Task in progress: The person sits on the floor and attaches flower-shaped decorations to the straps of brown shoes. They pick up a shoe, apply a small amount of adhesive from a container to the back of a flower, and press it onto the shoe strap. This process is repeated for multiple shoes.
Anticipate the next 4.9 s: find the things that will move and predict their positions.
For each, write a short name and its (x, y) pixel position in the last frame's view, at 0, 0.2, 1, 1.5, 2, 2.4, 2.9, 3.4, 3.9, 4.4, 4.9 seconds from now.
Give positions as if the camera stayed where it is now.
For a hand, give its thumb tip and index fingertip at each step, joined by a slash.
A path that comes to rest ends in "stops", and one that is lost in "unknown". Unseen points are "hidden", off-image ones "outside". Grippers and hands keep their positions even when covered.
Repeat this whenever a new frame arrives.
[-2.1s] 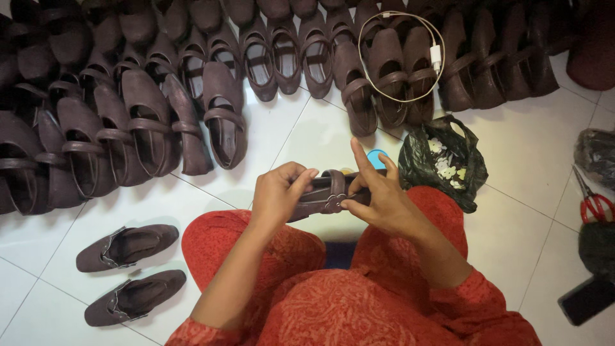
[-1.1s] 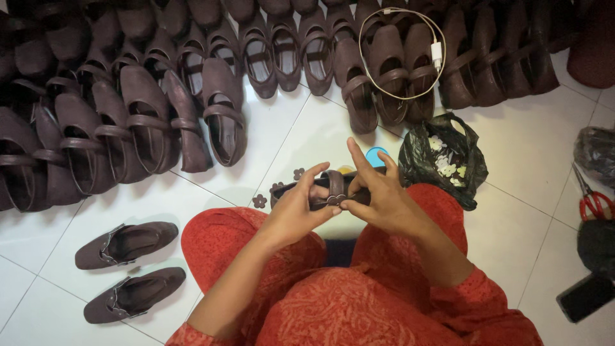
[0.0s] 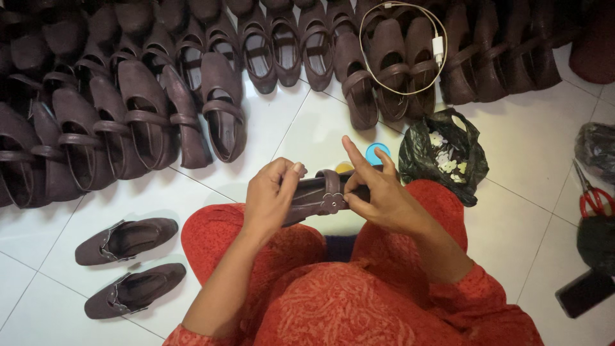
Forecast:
brown strap shoe: (323, 193) (323, 192) (327, 191) (321, 193) (327, 195) (325, 194) (334, 203) (305, 177) (293, 153) (270, 152) (295, 164)
brown flower decoration: (333, 202) (333, 202) (331, 204) (324, 209) (331, 209) (328, 204) (321, 181) (315, 158) (287, 130) (270, 130) (285, 141)
brown flower decoration: hidden hidden hidden hidden hidden hidden hidden hidden hidden (311, 203) (367, 193)
left hand: (299, 167)/(299, 177) (304, 173)/(299, 184) (337, 212)/(316, 186) (327, 216)/(316, 177) (335, 213)/(324, 177) (334, 215)/(321, 163) (310, 204)/(319, 169) (304, 176)/(289, 170) (302, 177)/(287, 165) (292, 178)/(271, 162) (311, 188)/(289, 159)
right hand: (349, 199)/(346, 140) (350, 198)/(345, 141) (343, 204)/(340, 148) (337, 208)/(332, 153) (343, 205)/(333, 152) (340, 209)/(330, 152) (362, 211)/(321, 167) (362, 140)/(368, 108) (302, 193)/(297, 187) (308, 204)/(306, 173) (363, 193)/(389, 160)

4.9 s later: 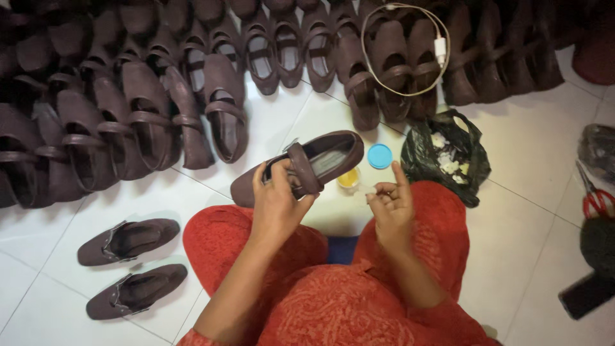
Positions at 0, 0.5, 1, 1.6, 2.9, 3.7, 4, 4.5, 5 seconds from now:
brown strap shoe: (300, 168) (324, 167) (332, 171) (257, 189) (295, 154) stops
brown flower decoration: (371, 197) (347, 194) (333, 196) (347, 185) (331, 198) (300, 211) (298, 214) (305, 208) (306, 207)
left hand: (315, 192)/(294, 164) (323, 183)/(325, 177) (328, 191)/(329, 184) (275, 203)/(264, 197) (328, 200)/(327, 192) (299, 207)/(300, 201) (295, 215)/(295, 205) (301, 209)/(301, 198) (301, 208)/(299, 195)
right hand: (367, 197)/(393, 164) (355, 202)/(386, 162) (330, 209)/(351, 197) (358, 190)/(389, 155) (343, 195)/(355, 165) (337, 196)/(344, 176) (338, 191)/(347, 176) (339, 197)/(350, 189) (340, 204)/(350, 203)

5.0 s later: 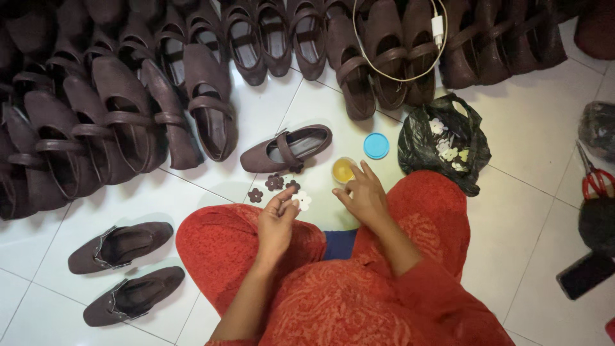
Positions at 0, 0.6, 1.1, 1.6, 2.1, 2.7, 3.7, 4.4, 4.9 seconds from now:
brown strap shoe: (286, 149) (286, 149) (286, 149) (286, 149) (286, 149) (289, 148) (318, 176) (319, 184) (320, 186)
brown flower decoration: (282, 132) (282, 132) (282, 132) (282, 132) (282, 132) (282, 132) (312, 153) (313, 163) (313, 166)
brown flower decoration: (301, 201) (325, 202) (322, 203) (323, 200) (331, 214) (342, 182) (340, 201) stops
left hand: (296, 203)/(294, 189) (319, 201)/(314, 179) (314, 201)/(302, 173) (311, 200)/(300, 174) (322, 211)/(317, 188) (291, 172)/(278, 153) (302, 193)/(315, 190) (313, 195)/(319, 199) (317, 195)/(319, 200)
right hand: (336, 196)/(347, 194) (341, 209)/(330, 196) (341, 211)/(328, 197) (351, 212)/(339, 200) (343, 214)/(348, 178) (357, 187)/(368, 158) (359, 198)/(357, 149) (354, 194)/(355, 148) (353, 195)/(354, 149)

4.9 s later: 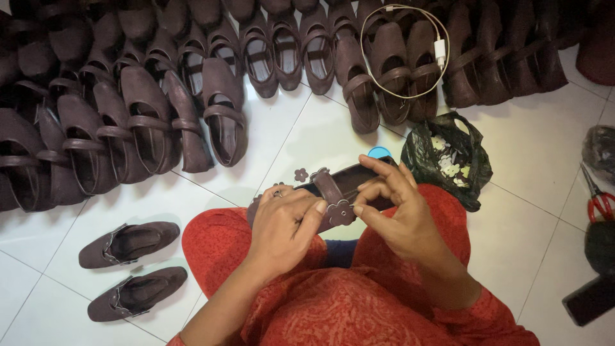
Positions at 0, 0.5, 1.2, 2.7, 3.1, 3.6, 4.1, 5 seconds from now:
brown strap shoe: (325, 195) (323, 199) (316, 199) (329, 203) (326, 197) (333, 204) (331, 205) (316, 210)
brown flower decoration: (319, 173) (319, 179) (310, 179) (326, 183) (325, 175) (331, 187) (330, 182) (312, 188)
brown flower decoration: (340, 213) (339, 215) (331, 218) (342, 213) (340, 214) (342, 220) (341, 233) (329, 228)
left hand: (321, 205)/(323, 211) (343, 224)/(327, 214) (334, 223)/(320, 221) (340, 218)/(331, 214) (336, 216)/(328, 214) (335, 220)/(332, 216) (333, 206)/(335, 216) (315, 190)/(324, 205)
right hand: (358, 208)/(361, 162) (355, 212)/(359, 166) (347, 217)/(348, 171) (344, 225)/(353, 158) (341, 221)/(360, 157) (342, 225)/(366, 164) (338, 242)/(377, 203) (330, 234)/(334, 169)

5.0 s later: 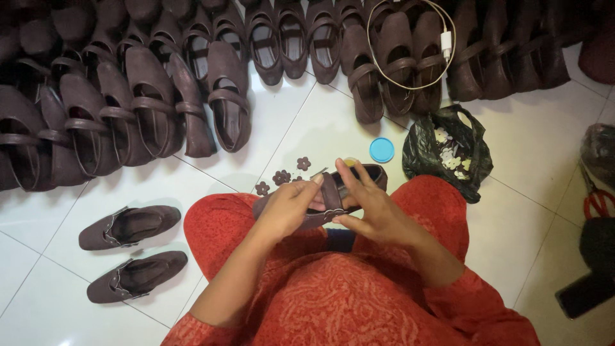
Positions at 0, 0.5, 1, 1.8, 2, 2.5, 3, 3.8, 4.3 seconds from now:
brown strap shoe: (322, 196) (305, 178) (295, 137) stops
brown flower decoration: (318, 174) (305, 155) (296, 119) (290, 125) stops
brown flower decoration: (334, 214) (321, 193) (306, 150) (302, 156) stops
brown flower decoration: (304, 163) (304, 163) (304, 163) (304, 163) (305, 163) (303, 170) (303, 171) (344, 180) (348, 182)
left hand: (320, 177)/(328, 194) (307, 166)/(308, 189) (300, 124)/(298, 142) (309, 175)/(298, 166) (309, 175)/(298, 170) (306, 180)/(298, 169) (299, 173)/(303, 173) (329, 196)/(321, 163) (323, 197)/(312, 163)
right hand: (334, 221)/(339, 157) (323, 210)/(354, 143) (357, 192)/(371, 159) (335, 190)/(344, 173) (335, 191)/(344, 177) (337, 192)/(348, 185) (338, 190)/(351, 188) (354, 196)/(343, 183) (353, 200)/(345, 186)

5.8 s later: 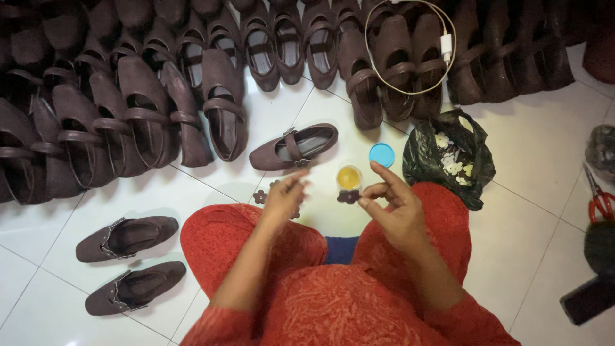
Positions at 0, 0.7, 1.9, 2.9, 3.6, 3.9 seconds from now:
brown strap shoe: (294, 147) (300, 147) (329, 213) stops
brown flower decoration: (289, 131) hidden (334, 184) stops
brown flower decoration: (302, 162) hidden (346, 234) (346, 239) stops
brown flower decoration: (349, 197) (344, 181) (343, 204) (341, 211) (341, 211) (344, 215)
left hand: (305, 184)/(308, 172) (294, 166)/(294, 160) (319, 241)/(328, 226) (328, 236)/(320, 237) (340, 224)/(329, 238) (341, 234)/(331, 242)
right hand: (364, 202)/(373, 167) (357, 185)/(361, 153) (360, 201)/(351, 156) (355, 209)/(351, 162) (353, 210)/(351, 161) (348, 223)/(353, 164)

